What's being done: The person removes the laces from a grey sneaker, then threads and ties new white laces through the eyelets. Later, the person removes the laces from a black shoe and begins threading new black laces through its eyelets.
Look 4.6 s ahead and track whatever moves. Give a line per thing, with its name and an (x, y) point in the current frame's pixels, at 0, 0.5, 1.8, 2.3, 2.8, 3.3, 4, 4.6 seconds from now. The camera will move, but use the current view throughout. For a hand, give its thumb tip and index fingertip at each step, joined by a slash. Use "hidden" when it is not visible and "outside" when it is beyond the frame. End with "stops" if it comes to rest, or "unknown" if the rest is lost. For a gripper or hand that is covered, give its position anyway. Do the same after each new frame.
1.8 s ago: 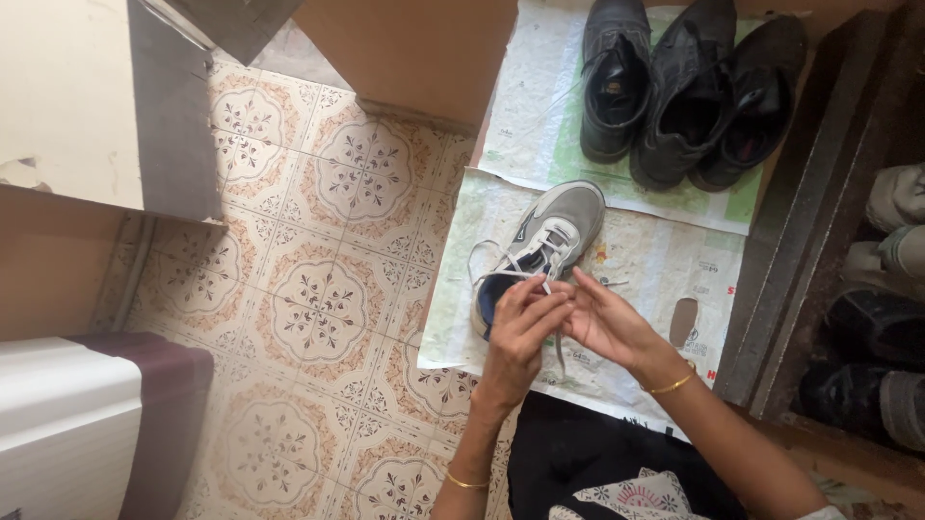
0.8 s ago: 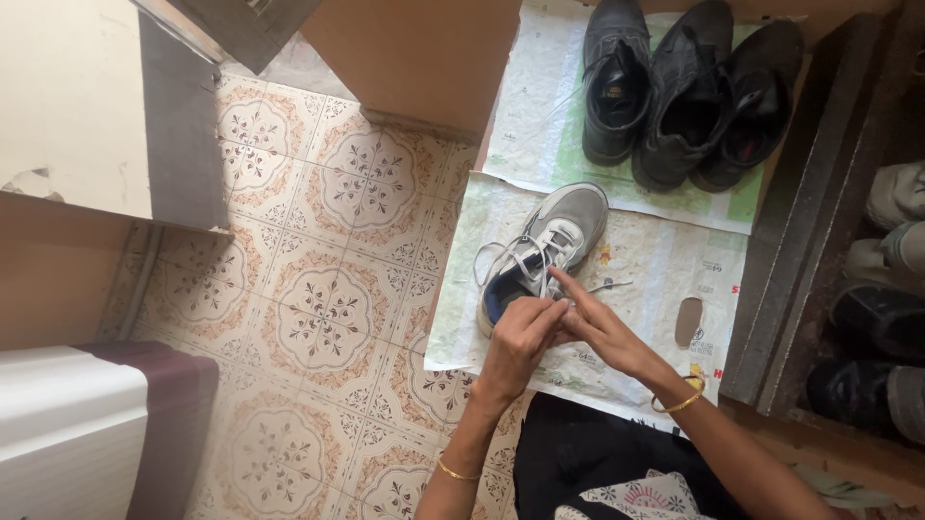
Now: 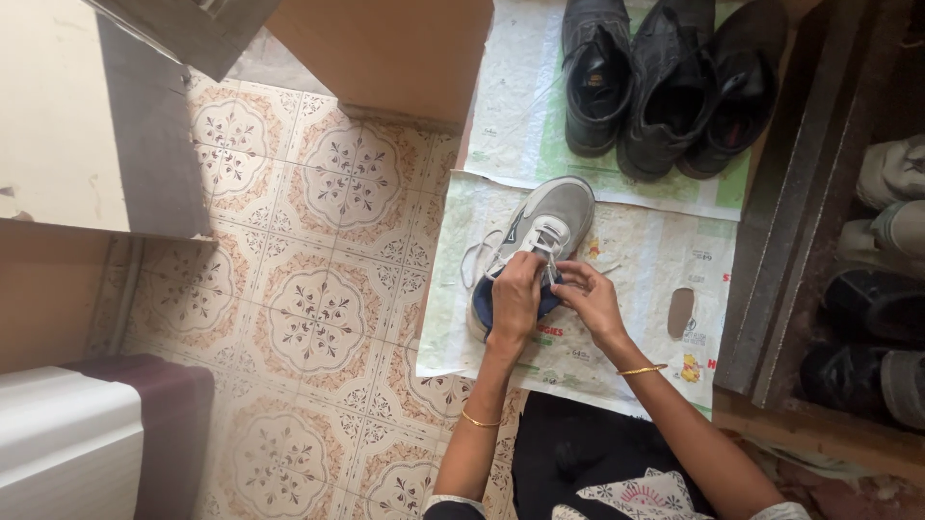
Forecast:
grey sneaker: (533, 253) (527, 255) (524, 265) (520, 263) (513, 262) (519, 266) stops
white shoelace: (535, 253) (527, 252) (557, 266) (556, 264) (537, 260) (551, 276) (553, 275) (538, 270)
left hand: (539, 269)/(543, 262) (534, 278)/(538, 263) (528, 299)/(518, 288) (525, 289)/(516, 280) (521, 292)/(513, 282) (513, 285)/(509, 280) (519, 256)/(520, 264) (520, 256)/(519, 260)
right hand: (553, 287)/(554, 265) (551, 289)/(551, 264) (670, 223)/(660, 219) (651, 242)/(632, 248) (562, 259)/(559, 254) (577, 298)/(585, 311) (544, 237)/(537, 241) (526, 251)/(519, 245)

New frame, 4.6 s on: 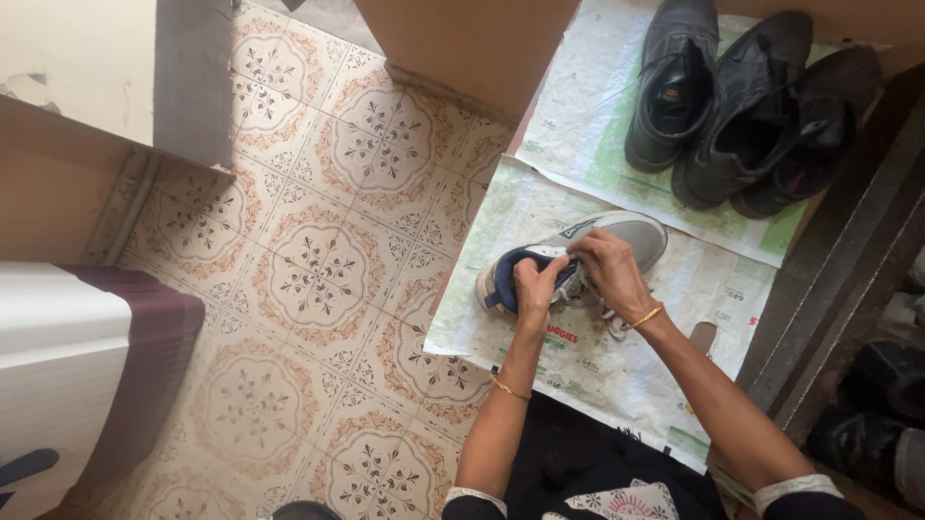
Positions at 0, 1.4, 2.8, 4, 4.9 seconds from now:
grey sneaker: (569, 261) (570, 270) (589, 269) (610, 272) (620, 268)
white shoelace: (585, 274) (575, 269) (592, 267) (600, 267) (623, 265)
left hand: (566, 258)/(563, 260) (450, 288)/(458, 299) (568, 281)/(562, 287) (566, 294)/(561, 254) (594, 276)/(593, 271)
right hand: (577, 253)/(571, 246) (629, 208)/(603, 225) (622, 252)/(606, 239) (632, 266)/(617, 256) (567, 339)/(563, 324)

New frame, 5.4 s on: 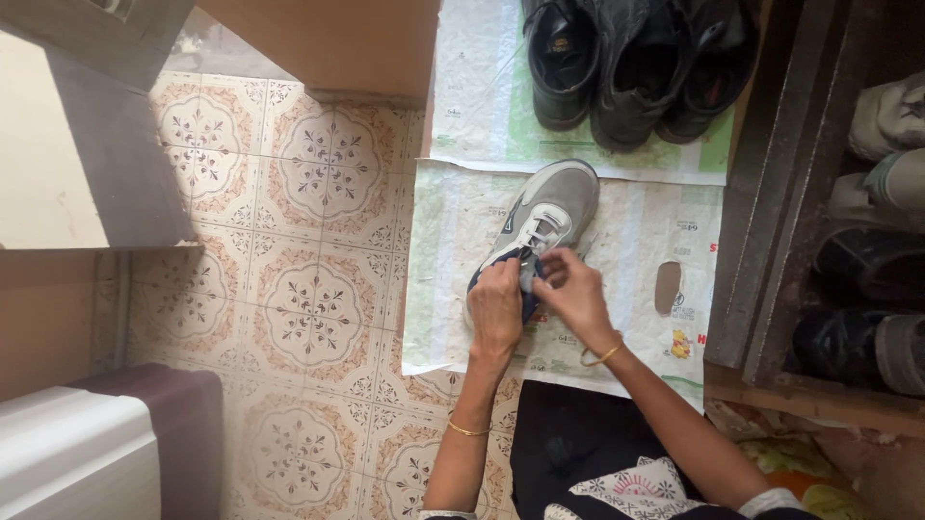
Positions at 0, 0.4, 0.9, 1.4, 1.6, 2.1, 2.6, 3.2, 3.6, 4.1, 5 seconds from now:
grey sneaker: (536, 241) (535, 242) (534, 242) (540, 242) (536, 246) (575, 287) (558, 315) (552, 254) (557, 263) stops
white shoelace: (535, 237) (538, 239) (537, 238) (544, 242) (543, 244) (616, 285) (564, 324) (649, 280) (576, 262) (564, 256) (539, 266)
left hand: (514, 275)/(514, 271) (536, 286)/(539, 275) (535, 288)/(538, 275) (539, 272)/(545, 251) (548, 292)/(539, 237) (502, 308)/(505, 304) (511, 297)/(509, 285) (502, 267)/(489, 250) (539, 244)/(527, 262) (525, 241)/(529, 258) (482, 284)/(487, 281)
right hand: (533, 280)/(543, 259) (549, 284)/(550, 263) (548, 286)/(549, 261) (558, 272)/(556, 263) (560, 266)/(559, 260) (688, 198)/(684, 190) (559, 349)/(563, 326) (828, 290)/(812, 312) (626, 255)/(609, 246) (544, 244)/(541, 235) (565, 202)/(561, 218)

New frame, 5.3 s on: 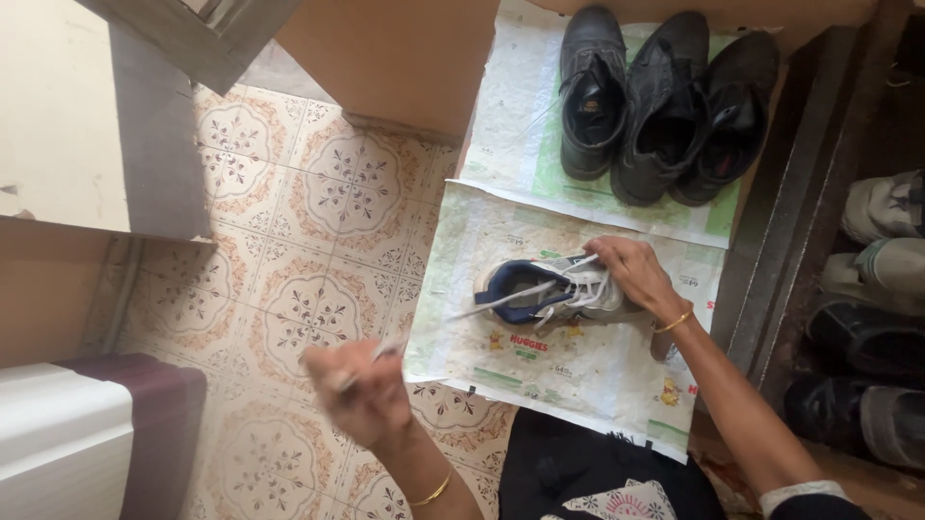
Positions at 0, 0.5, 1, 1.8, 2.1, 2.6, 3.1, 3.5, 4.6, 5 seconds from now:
left hand: (354, 371)/(373, 390) (555, 276)/(552, 277) (474, 299)/(478, 317) (566, 292)/(551, 292) (565, 287)/(561, 286) (566, 290)/(561, 289) (553, 305)/(551, 283) (524, 296)/(526, 267) (541, 287)/(546, 271) (548, 277)/(549, 270)
right hand: (594, 243)/(588, 249) (595, 274)/(591, 257) (598, 270)/(592, 254) (577, 286)/(586, 287) (576, 290)/(582, 286) (577, 290)/(583, 287) (593, 286)/(591, 285) (557, 321)/(557, 292) (565, 278)/(563, 262) (567, 272)/(560, 257)

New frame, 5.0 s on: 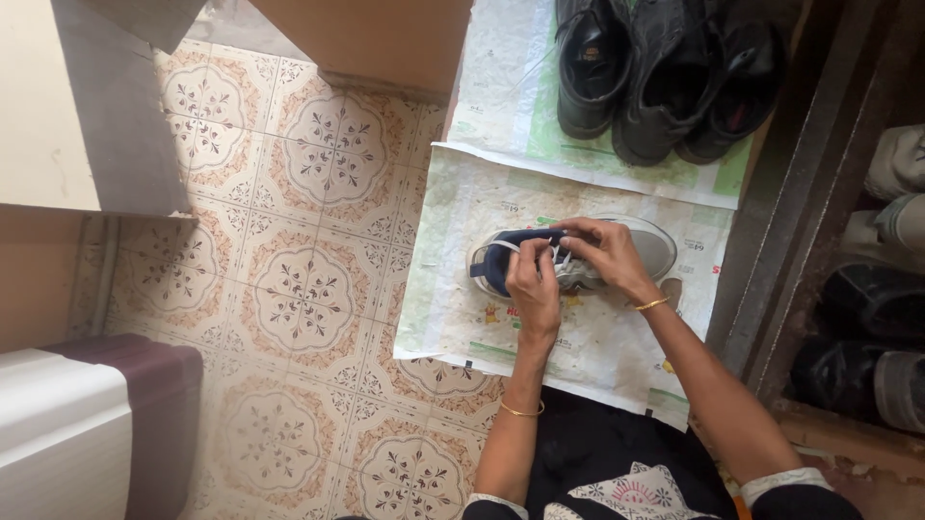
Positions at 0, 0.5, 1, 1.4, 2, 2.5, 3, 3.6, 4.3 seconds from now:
grey sneaker: (574, 260) (569, 263) (569, 264) (571, 256) (583, 251) (610, 244) (614, 248) (638, 255) (638, 255)
white shoelace: (556, 256) (555, 256) (563, 260) (563, 249) (579, 245) (593, 239) (625, 246) (618, 256) (611, 261)
left hand: (544, 249)/(545, 242) (543, 244)/(540, 244) (540, 253)/(524, 221) (542, 249)/(507, 217) (508, 263)/(489, 228) (573, 258)/(556, 242) (546, 215)/(552, 217) (588, 299)/(582, 299) (585, 251)/(573, 260)
right hand: (564, 243)/(556, 227) (561, 246)/(551, 232) (560, 239)/(553, 232) (549, 235)/(543, 224) (623, 61)/(624, 74) (610, 186)/(621, 153) (613, 283)/(609, 247) (615, 318)/(621, 314) (624, 296)/(633, 283)

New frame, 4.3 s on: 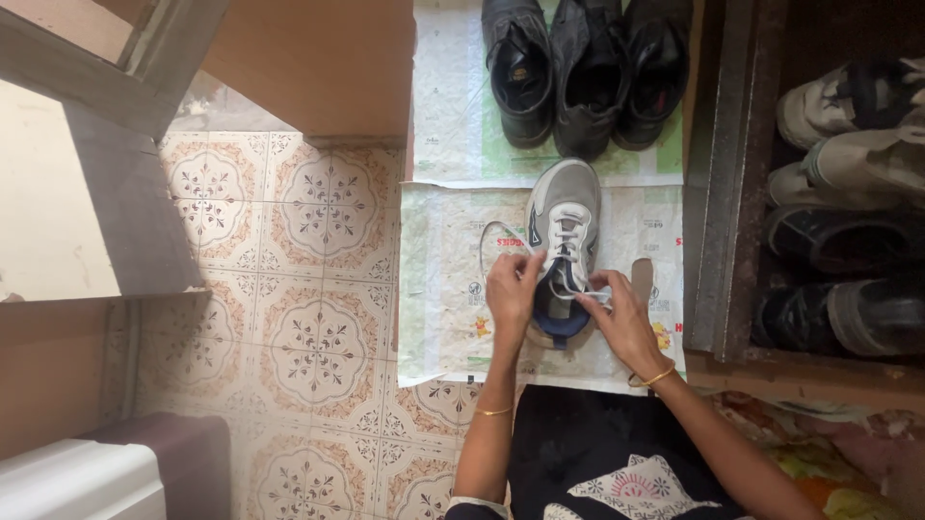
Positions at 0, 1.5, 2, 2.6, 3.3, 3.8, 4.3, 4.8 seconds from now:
white shoelace: (564, 260) (618, 237) (611, 239) (618, 253) (606, 260) (616, 241) (589, 243) (583, 239)
left hand: (540, 255)/(532, 265) (605, 271)/(600, 252) (607, 265)/(622, 239) (587, 283)/(574, 282) (499, 224)/(500, 245) (589, 250)/(595, 250) (571, 247)/(573, 257) (553, 251)/(538, 224)
right hand: (582, 291)/(590, 277) (632, 236)/(639, 232) (603, 234)/(597, 242) (699, 204)/(684, 188) (701, 226)/(688, 209) (593, 266)/(571, 262) (578, 276)/(581, 226) (586, 255)/(590, 249)

